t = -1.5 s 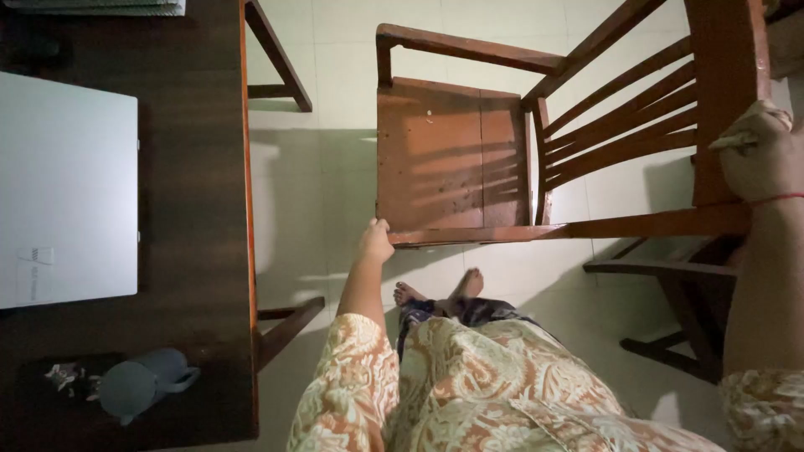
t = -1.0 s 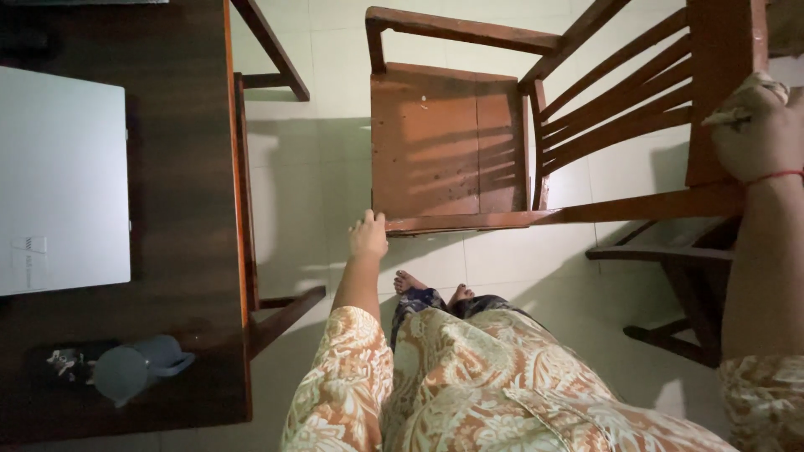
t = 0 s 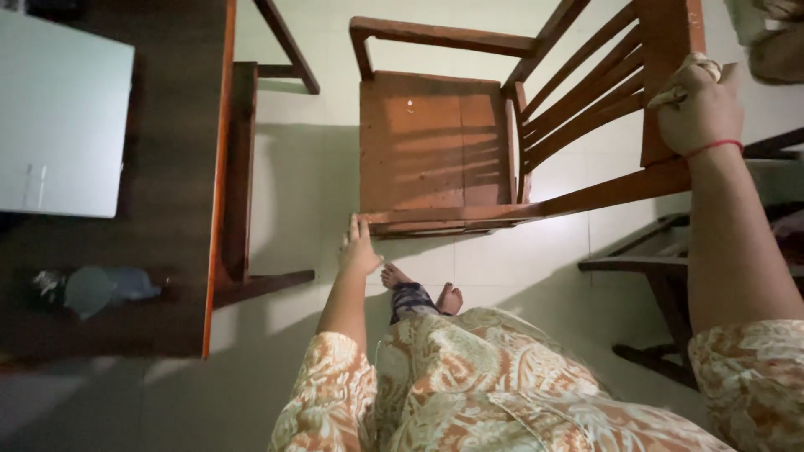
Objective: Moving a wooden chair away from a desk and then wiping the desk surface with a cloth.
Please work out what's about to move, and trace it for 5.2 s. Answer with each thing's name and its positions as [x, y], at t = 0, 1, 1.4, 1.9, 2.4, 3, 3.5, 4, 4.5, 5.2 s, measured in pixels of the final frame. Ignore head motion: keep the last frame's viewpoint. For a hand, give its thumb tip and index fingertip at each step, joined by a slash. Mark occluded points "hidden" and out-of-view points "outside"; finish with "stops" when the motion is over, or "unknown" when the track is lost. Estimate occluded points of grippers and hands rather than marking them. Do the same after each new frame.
wooden armchair: [502, 144] [502, 144] [502, 144] [502, 144] [502, 144] [430, 107] [400, 101] [385, 116] [377, 114] [369, 116]
small beige cloth: [685, 80] [658, 123] [444, 227] [348, 234] [348, 186] [349, 201] [315, 192] [281, 183] [272, 180] [273, 174]
left hand: [380, 259]/[361, 219] [361, 293]/[345, 276] [337, 271]/[322, 255] [236, 222]/[235, 218] [226, 177]/[174, 150] [222, 172]/[174, 141] [223, 173]/[174, 140] [221, 174]/[173, 145] [223, 170]/[171, 140] [225, 166]/[172, 137]
right hand: [671, 103]/[673, 102] [654, 140]/[652, 136] [447, 233]/[436, 231] [339, 231]/[347, 240] [346, 180]/[346, 186] [352, 188]/[350, 185] [326, 183]/[324, 180] [287, 191]/[287, 189] [273, 181]/[282, 184] [270, 180]/[279, 174]

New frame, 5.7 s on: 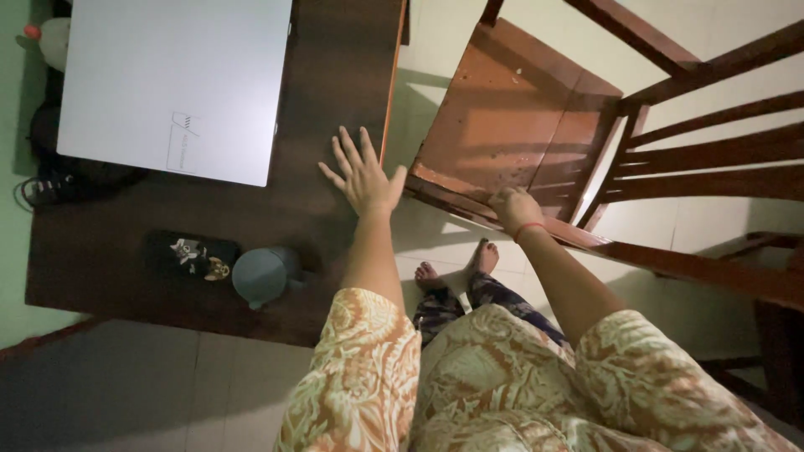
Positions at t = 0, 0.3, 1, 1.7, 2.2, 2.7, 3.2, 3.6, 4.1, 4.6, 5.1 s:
wooden armchair: [572, 144] [583, 157] [657, 206] [740, 224] [759, 199] outside outside outside outside outside outside
small beige cloth: [498, 201] [532, 216] [606, 238] outside outside outside outside outside outside outside outside
left hand: [402, 170]/[360, 128] [403, 180]/[365, 139] [559, 225]/[552, 191] outside outside outside outside outside/[795, 193] outside/[764, 205] outside outside
right hand: [496, 207]/[494, 203] [534, 216]/[540, 206] [599, 247]/[600, 223] outside outside outside outside outside outside outside outside

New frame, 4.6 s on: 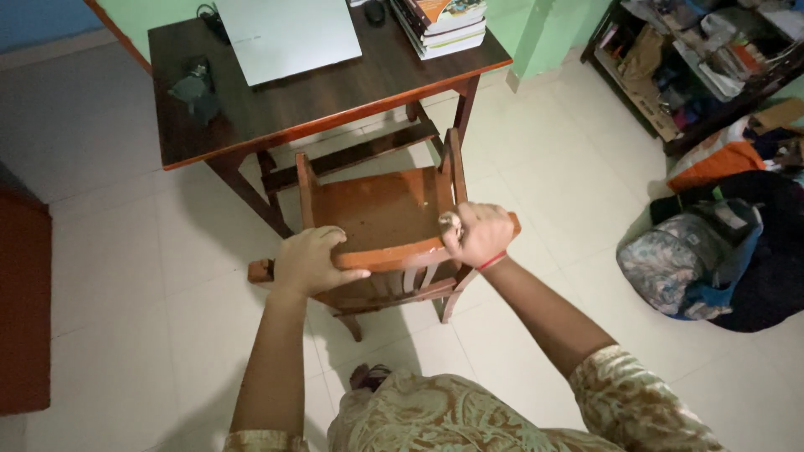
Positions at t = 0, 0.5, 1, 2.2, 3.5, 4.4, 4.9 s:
wooden armchair: [383, 239] [390, 211] [388, 184] [375, 192] [346, 181] [355, 165] [353, 168]
small beige cloth: [450, 225] [456, 172] [454, 124] [447, 150] [441, 145] [428, 122] [422, 117]
left hand: [368, 280]/[339, 241] [381, 231]/[338, 222] [381, 184]/[341, 175] [380, 207]/[349, 200] [342, 251]/[313, 251] [309, 189]/[274, 184] [310, 194]/[275, 192]
right hand: [447, 222]/[458, 220] [455, 172]/[463, 170] [448, 120]/[463, 124] [445, 154]/[453, 146] [439, 144]/[441, 145] [427, 121]/[435, 121] [420, 119]/[427, 116]

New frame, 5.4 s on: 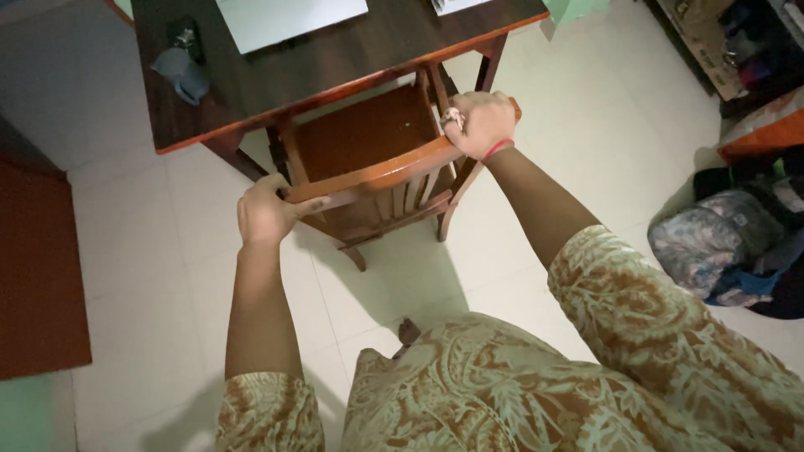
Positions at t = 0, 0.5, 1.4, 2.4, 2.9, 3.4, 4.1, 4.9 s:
wooden armchair: [379, 169] [381, 168] [376, 163] [374, 154] [363, 156] [364, 160] [374, 156] [387, 166]
small beige cloth: [452, 118] [452, 116] hidden [454, 118] [470, 106] [468, 108] [475, 116] [478, 110]
left hand: [329, 205]/[289, 196] [331, 207]/[292, 199] [380, 200]/[351, 188] [384, 200]/[353, 189] [381, 197]/[353, 187] [382, 199]/[347, 191] [381, 204]/[348, 192] [398, 201]/[358, 196]
right hand: [449, 122]/[458, 118] [449, 119]/[457, 116] [383, 154]/[398, 154] [452, 119]/[458, 120] [472, 103]/[475, 104] [475, 104]/[476, 107] [477, 115]/[482, 117] [477, 106]/[484, 108]

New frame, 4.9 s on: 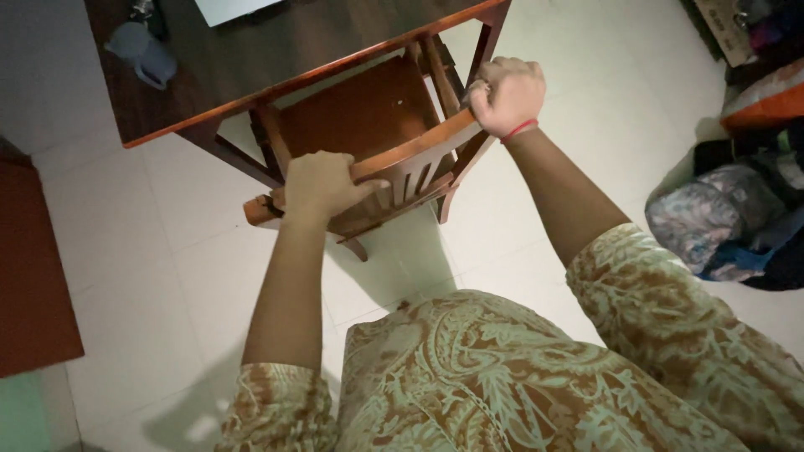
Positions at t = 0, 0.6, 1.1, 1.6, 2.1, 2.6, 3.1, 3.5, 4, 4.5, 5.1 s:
wooden armchair: [377, 151] [377, 150] [381, 126] [390, 88] [406, 86] [421, 107] stops
small beige cloth: [477, 89] [478, 95] [417, 96] [337, 84] [338, 60] [323, 70] [317, 111] [297, 159] [302, 30] hidden hidden
left hand: [389, 190]/[345, 184] [369, 189]/[331, 173] [339, 161]/[314, 139] [309, 146]/[306, 119] [259, 120]/[266, 99] [258, 97]/[268, 86] [248, 86]/[263, 75] [244, 88]/[265, 75] [249, 87]/[274, 71] [251, 68]/[278, 58] [242, 87]/[269, 77]
right hand: [476, 85]/[484, 86] [477, 91]/[483, 90] [410, 92]/[426, 93] [322, 75]/[341, 77] [326, 53]/[342, 53] [320, 50]/[331, 78] [337, 92]/[325, 108] [310, 147]/[303, 160] [292, 33]/[305, 24] outside outside

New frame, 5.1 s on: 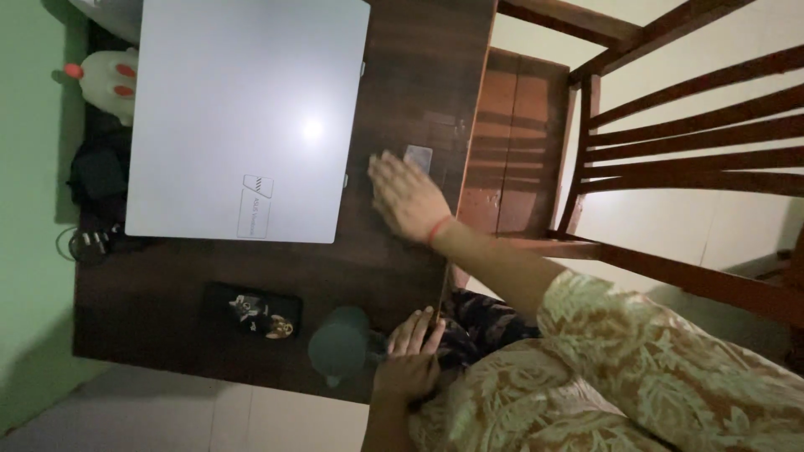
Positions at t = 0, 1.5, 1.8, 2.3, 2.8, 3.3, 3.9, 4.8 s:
small beige cloth: hidden hidden hidden [371, 334] [345, 262] hidden hidden hidden
blue-grey mug: [340, 345] [340, 345] [340, 345] [340, 345] [280, 359] [316, 300] [328, 279] [329, 277]
left hand: [435, 354]/[441, 321] [448, 372]/[449, 329] [440, 376]/[442, 332] [340, 391]/[341, 332] [286, 415]/[270, 357] [325, 351]/[310, 295] [336, 328]/[325, 273] [332, 329]/[326, 277]
right hand: [376, 203]/[370, 167] [377, 249]/[368, 221] [391, 255]/[393, 227] [375, 357]/[371, 330] [340, 268]/[351, 245] [327, 401]/[318, 382] [358, 349]/[365, 325] [364, 367]/[352, 351]

